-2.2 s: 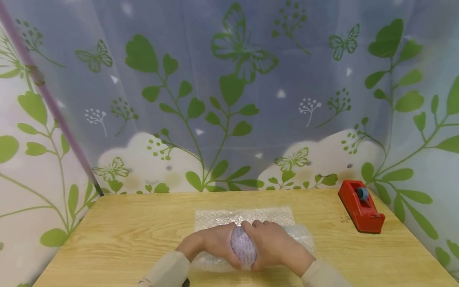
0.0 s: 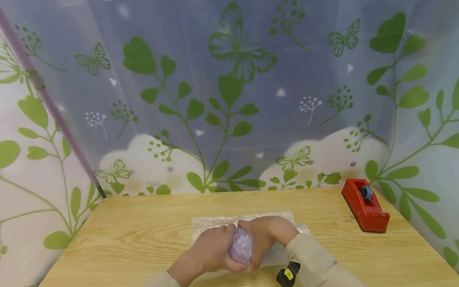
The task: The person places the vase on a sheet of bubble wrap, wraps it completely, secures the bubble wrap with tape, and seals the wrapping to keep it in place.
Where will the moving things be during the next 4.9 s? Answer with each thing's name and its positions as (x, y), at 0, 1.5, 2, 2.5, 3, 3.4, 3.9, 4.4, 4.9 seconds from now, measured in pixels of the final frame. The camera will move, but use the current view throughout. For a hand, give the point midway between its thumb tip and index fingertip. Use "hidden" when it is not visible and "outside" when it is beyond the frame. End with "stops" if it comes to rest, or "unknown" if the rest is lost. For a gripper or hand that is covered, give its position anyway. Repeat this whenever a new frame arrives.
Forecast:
right hand: (246, 248) (244, 243) (244, 239) (244, 235) (243, 236) (245, 236) (246, 242) stops

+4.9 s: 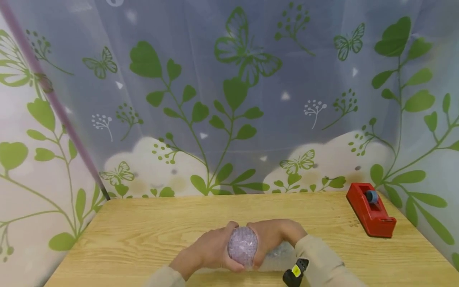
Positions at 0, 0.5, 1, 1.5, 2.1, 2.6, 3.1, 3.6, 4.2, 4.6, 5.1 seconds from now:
right hand: (249, 249) (249, 251) (247, 249) (248, 240) (249, 239) (248, 236) (248, 240) (250, 245) (250, 248) stops

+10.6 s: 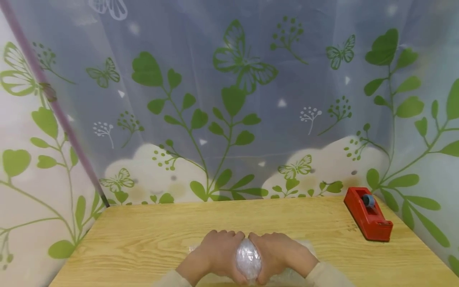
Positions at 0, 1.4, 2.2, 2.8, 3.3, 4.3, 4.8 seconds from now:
right hand: (254, 260) (253, 263) (251, 260) (293, 222) unknown

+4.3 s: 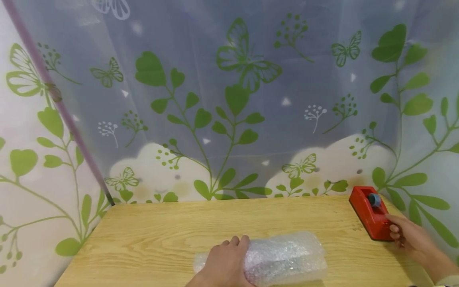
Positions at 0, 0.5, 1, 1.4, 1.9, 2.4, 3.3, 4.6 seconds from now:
right hand: (378, 213) (382, 212) (383, 213) (382, 219) (386, 227) (385, 227) (380, 224) (370, 230)

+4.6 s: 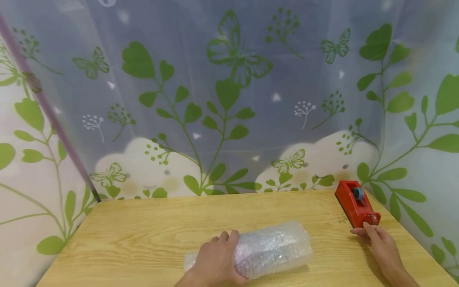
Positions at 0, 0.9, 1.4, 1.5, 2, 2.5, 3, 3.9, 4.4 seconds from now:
piece of clear tape: (361, 230) (287, 232) (254, 249) (252, 251) (249, 255) (250, 256) (248, 253) (247, 257) (250, 260)
right hand: (354, 222) (286, 225) (255, 241) (253, 243) (249, 249) (248, 253) (249, 257) (250, 261) (252, 265)

